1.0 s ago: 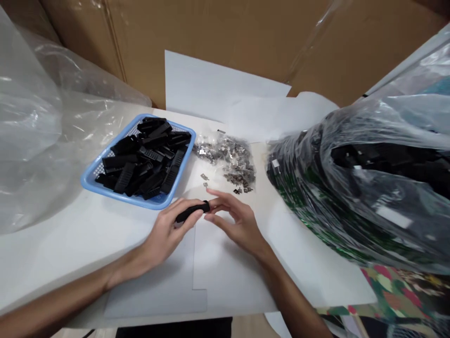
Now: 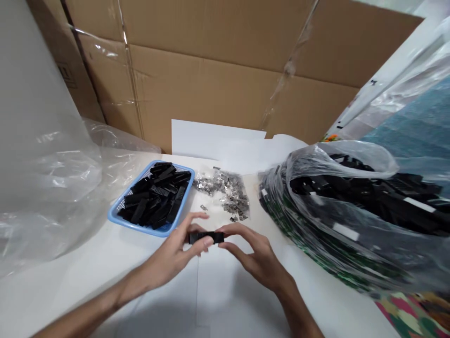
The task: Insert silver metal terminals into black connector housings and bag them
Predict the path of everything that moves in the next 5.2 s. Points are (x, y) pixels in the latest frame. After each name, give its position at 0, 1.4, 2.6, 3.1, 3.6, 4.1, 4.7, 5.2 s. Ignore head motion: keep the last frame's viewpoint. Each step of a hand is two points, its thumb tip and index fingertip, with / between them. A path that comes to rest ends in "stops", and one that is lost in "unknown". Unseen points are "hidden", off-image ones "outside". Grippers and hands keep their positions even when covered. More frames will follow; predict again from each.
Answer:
black connector housing: hidden (226, 258) (222, 267) (222, 262) (222, 245) (214, 234) (215, 241) (217, 244)
silver metal terminal: hidden hidden hidden hidden (238, 220) (232, 227) (227, 239) (227, 242)
left hand: (208, 229)/(209, 219) (238, 261)/(228, 257) (231, 257)/(224, 270) (230, 248)/(230, 269) (223, 245)/(221, 234) (221, 230)/(222, 233) (220, 239)/(221, 240) (220, 244)/(223, 244)
right hand: (223, 245)/(220, 231) (211, 335)/(210, 334) (231, 272)/(220, 259) (237, 247)/(229, 233) (238, 222)/(236, 225) (235, 230)/(233, 227) (228, 237)/(229, 237) (226, 237)/(228, 237)

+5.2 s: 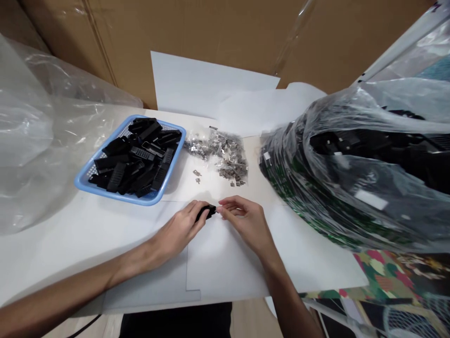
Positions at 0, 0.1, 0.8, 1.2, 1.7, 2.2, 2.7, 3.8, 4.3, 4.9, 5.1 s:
black connector housing: (205, 212) (205, 212) (206, 211) (207, 214) (207, 214) (198, 207) (196, 207) (193, 209) (194, 215) stops
silver metal terminal: (198, 180) (198, 180) (198, 180) (198, 180) (198, 180) (198, 180) (198, 180) (209, 202) (207, 205) (204, 205) (202, 205)
left hand: (208, 212)/(212, 211) (208, 212)/(212, 212) (210, 215)/(217, 206) (210, 223)/(223, 211) (209, 220)/(219, 214) (206, 202)/(210, 204) (199, 208)/(204, 196) (199, 215)/(199, 206) (200, 215)/(196, 214) (197, 216)/(196, 213) (197, 217)/(195, 213)
right hand: (216, 205)/(218, 204) (217, 206)/(219, 205) (219, 212)/(216, 204) (220, 216)/(217, 209) (218, 216)/(216, 209) (217, 213)/(209, 198) (210, 194)/(200, 181) (211, 204)/(206, 200) (207, 200)/(208, 201) (206, 203)/(205, 207) (206, 204)/(203, 210)

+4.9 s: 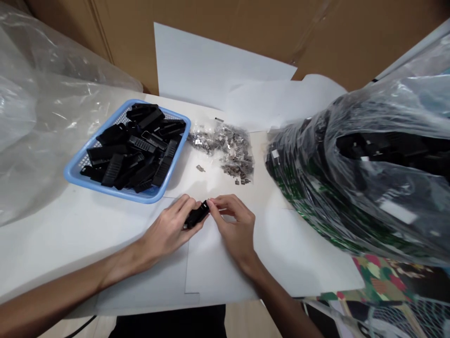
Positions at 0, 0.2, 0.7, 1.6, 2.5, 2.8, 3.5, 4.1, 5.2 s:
black connector housing: (197, 215) (196, 215) (198, 213) (197, 214) (196, 216) (200, 226) hidden hidden hidden
black connector housing: hidden hidden hidden hidden hidden hidden (135, 105) (221, 221) (217, 218)
left hand: (200, 215)/(199, 213) (200, 216)/(199, 213) (202, 215)/(209, 205) (202, 218)/(215, 206) (210, 212)/(209, 221) (213, 219)/(208, 205) (144, 113)/(141, 102) (227, 221)/(219, 222) (223, 228)/(226, 214)
right hand: (211, 203)/(209, 206) (211, 204)/(208, 209) (212, 209)/(208, 203) (213, 211)/(210, 206) (219, 224)/(204, 211) (222, 235)/(211, 217) (321, 249)/(326, 241) (208, 301)/(194, 314) (237, 220)/(231, 217)

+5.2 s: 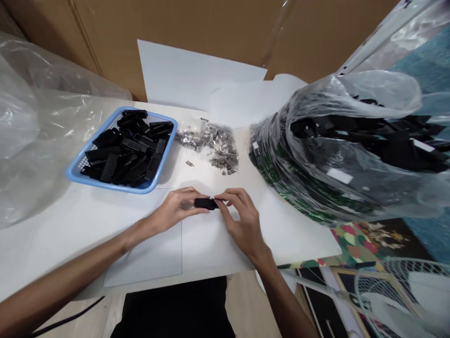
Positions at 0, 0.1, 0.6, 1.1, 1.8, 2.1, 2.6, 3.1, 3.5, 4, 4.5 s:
black connector housing: (204, 203) (204, 203) (202, 201) (206, 200) (203, 196) (203, 194) (202, 195) (196, 195) (197, 201) stops
silver metal terminal: hidden hidden hidden hidden (223, 174) (218, 181) (212, 189) (214, 193) (209, 194) (206, 192) hidden
left hand: (210, 211)/(212, 200) (209, 211)/(212, 198) (207, 209)/(210, 196) (205, 207)/(210, 193) (203, 203)/(209, 189) (203, 200)/(207, 187) (203, 203)/(205, 189) (202, 203)/(206, 194) (199, 207)/(206, 194) (197, 206)/(207, 190) (200, 206)/(216, 194)
right hand: (220, 202)/(215, 199) (218, 198)/(214, 197) (218, 202)/(210, 190) (211, 204)/(206, 189) (224, 174)/(221, 177) (220, 182)/(218, 182) (214, 193)/(214, 188) (215, 194)/(212, 188) (211, 193)/(212, 193) (208, 198)/(206, 190) (206, 203)/(203, 195)

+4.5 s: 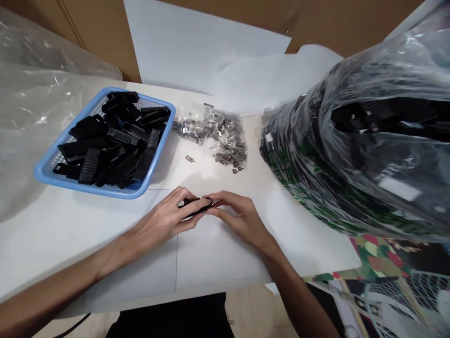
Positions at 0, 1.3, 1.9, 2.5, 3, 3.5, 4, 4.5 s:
black connector housing: (197, 207) (191, 197) (179, 195) (184, 201) (182, 203) (182, 202) (186, 204) (188, 205)
silver metal terminal: (190, 159) (190, 159) (200, 170) (197, 186) (194, 189) (195, 190) hidden hidden
left hand: (199, 213)/(219, 201) (194, 202)/(202, 189) (190, 195)/(195, 188) (190, 203)/(192, 192) (188, 205)/(191, 193) (189, 203)/(192, 191) (189, 207)/(198, 194) (189, 212)/(203, 197)
right hand: (207, 211)/(203, 201) (200, 174)/(190, 164) (200, 173)/(194, 171) (198, 186)/(201, 186) (199, 194)/(191, 191) (200, 194)/(199, 184) (202, 193)/(201, 187) (202, 194)/(198, 193)

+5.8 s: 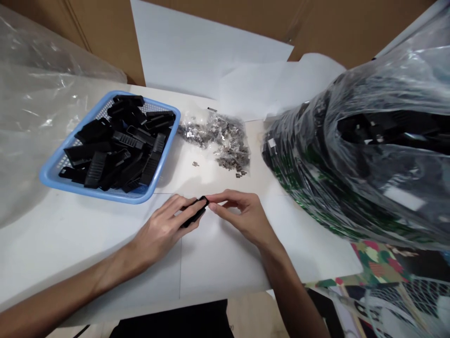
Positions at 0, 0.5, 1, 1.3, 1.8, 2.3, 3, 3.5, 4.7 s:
black connector housing: (195, 211) (193, 212) (180, 204) (176, 205) (179, 212) outside hidden hidden hidden
black connector housing: hidden hidden hidden hidden hidden (101, 95) (77, 73) (169, 212) (172, 211)
left hand: (197, 216)/(209, 202) (198, 217)/(209, 202) (193, 200)/(197, 202) (190, 201)/(193, 204) (193, 208)/(193, 217) (127, 105)/(123, 103) (84, 78)/(93, 86) (186, 222)/(179, 213) (180, 211)/(174, 208)
right hand: (210, 204)/(205, 199) (207, 206)/(204, 199) (200, 208)/(192, 197) (198, 210)/(188, 198) (205, 218)/(194, 213) outside (202, 218)/(198, 217) (187, 219)/(194, 209) (186, 205)/(189, 208)

